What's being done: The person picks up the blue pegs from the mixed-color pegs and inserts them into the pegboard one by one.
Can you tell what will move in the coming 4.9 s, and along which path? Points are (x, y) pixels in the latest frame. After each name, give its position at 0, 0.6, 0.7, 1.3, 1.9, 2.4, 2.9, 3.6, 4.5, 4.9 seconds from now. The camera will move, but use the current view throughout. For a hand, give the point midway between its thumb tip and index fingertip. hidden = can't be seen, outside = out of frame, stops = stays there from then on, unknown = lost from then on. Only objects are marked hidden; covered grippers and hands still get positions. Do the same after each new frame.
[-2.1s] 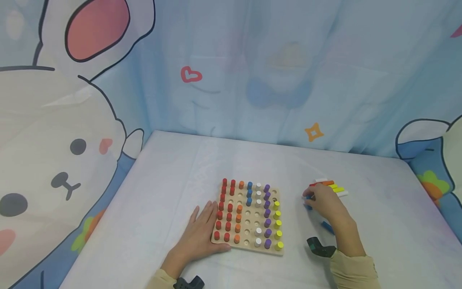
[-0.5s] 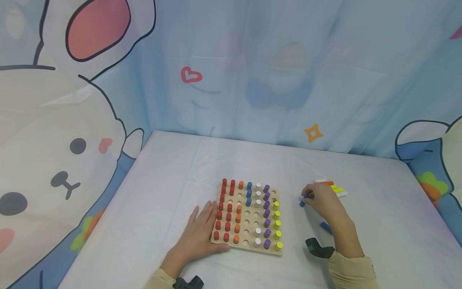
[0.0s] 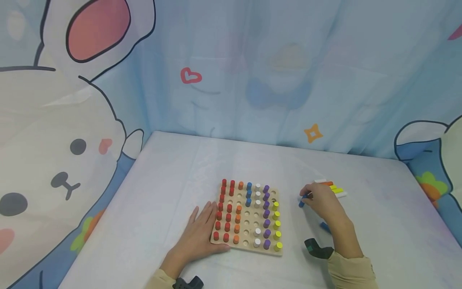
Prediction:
blue cylindrical peg: (303, 201) (302, 201) (301, 201) (300, 199) (299, 197) (296, 196) (293, 194) (288, 193) (281, 194) (277, 196)
right hand: (311, 198) (311, 198) (310, 198) (309, 196) (308, 193) (306, 192) (303, 191) (299, 191) (291, 192) (288, 194)

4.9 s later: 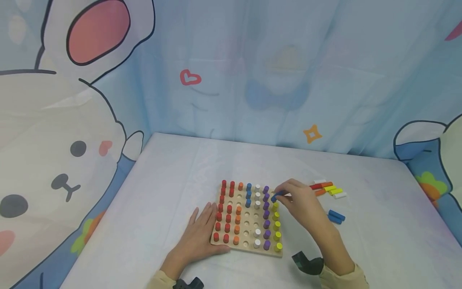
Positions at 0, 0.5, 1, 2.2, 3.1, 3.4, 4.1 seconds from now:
blue cylindrical peg: (276, 197) (269, 200) (264, 204) (252, 210) (249, 211) stops
right hand: (287, 195) (281, 199) (274, 202) (261, 209) stops

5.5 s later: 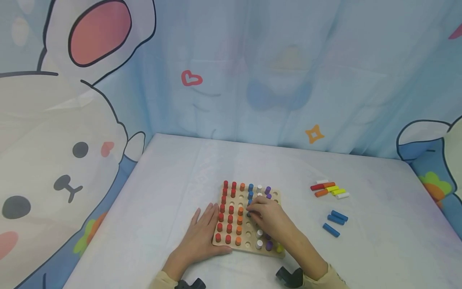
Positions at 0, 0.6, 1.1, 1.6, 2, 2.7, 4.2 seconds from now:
right hand: (260, 211) (260, 212) (260, 212) (260, 212) (260, 211) (265, 207) (294, 193)

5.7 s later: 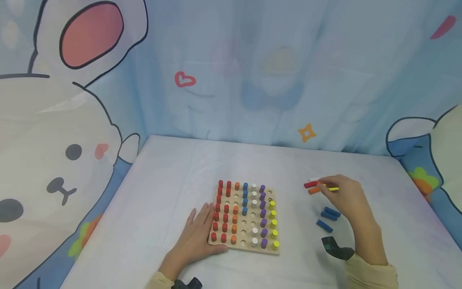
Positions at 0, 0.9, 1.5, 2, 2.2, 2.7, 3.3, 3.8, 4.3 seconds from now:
right hand: (329, 184) (341, 197) (339, 203) (337, 206) (336, 207) (336, 208) (335, 206) (334, 201) (332, 198)

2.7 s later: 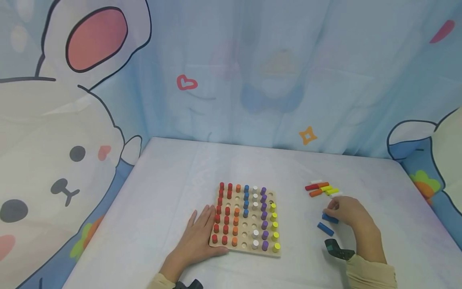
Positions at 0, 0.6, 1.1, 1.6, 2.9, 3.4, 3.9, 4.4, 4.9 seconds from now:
blue cylindrical peg: (331, 214) (330, 213) (328, 211) (327, 209) (325, 208) (322, 206) (320, 206) (316, 205) (313, 204)
right hand: (337, 210) (336, 208) (335, 204) (334, 200) (331, 201) (329, 201) (328, 200) (324, 199) (320, 198)

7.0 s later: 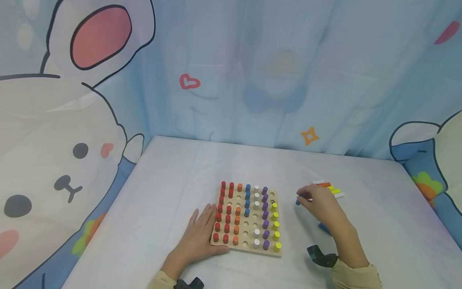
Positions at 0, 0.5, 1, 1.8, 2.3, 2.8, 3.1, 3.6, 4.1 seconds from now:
blue cylindrical peg: (299, 201) (295, 201) (288, 202) (278, 205) (274, 207) (264, 212) (258, 215) (250, 220) (248, 222)
right hand: (307, 196) (303, 196) (297, 198) (286, 202) (282, 204) (271, 210) (267, 213) (263, 218) (260, 219)

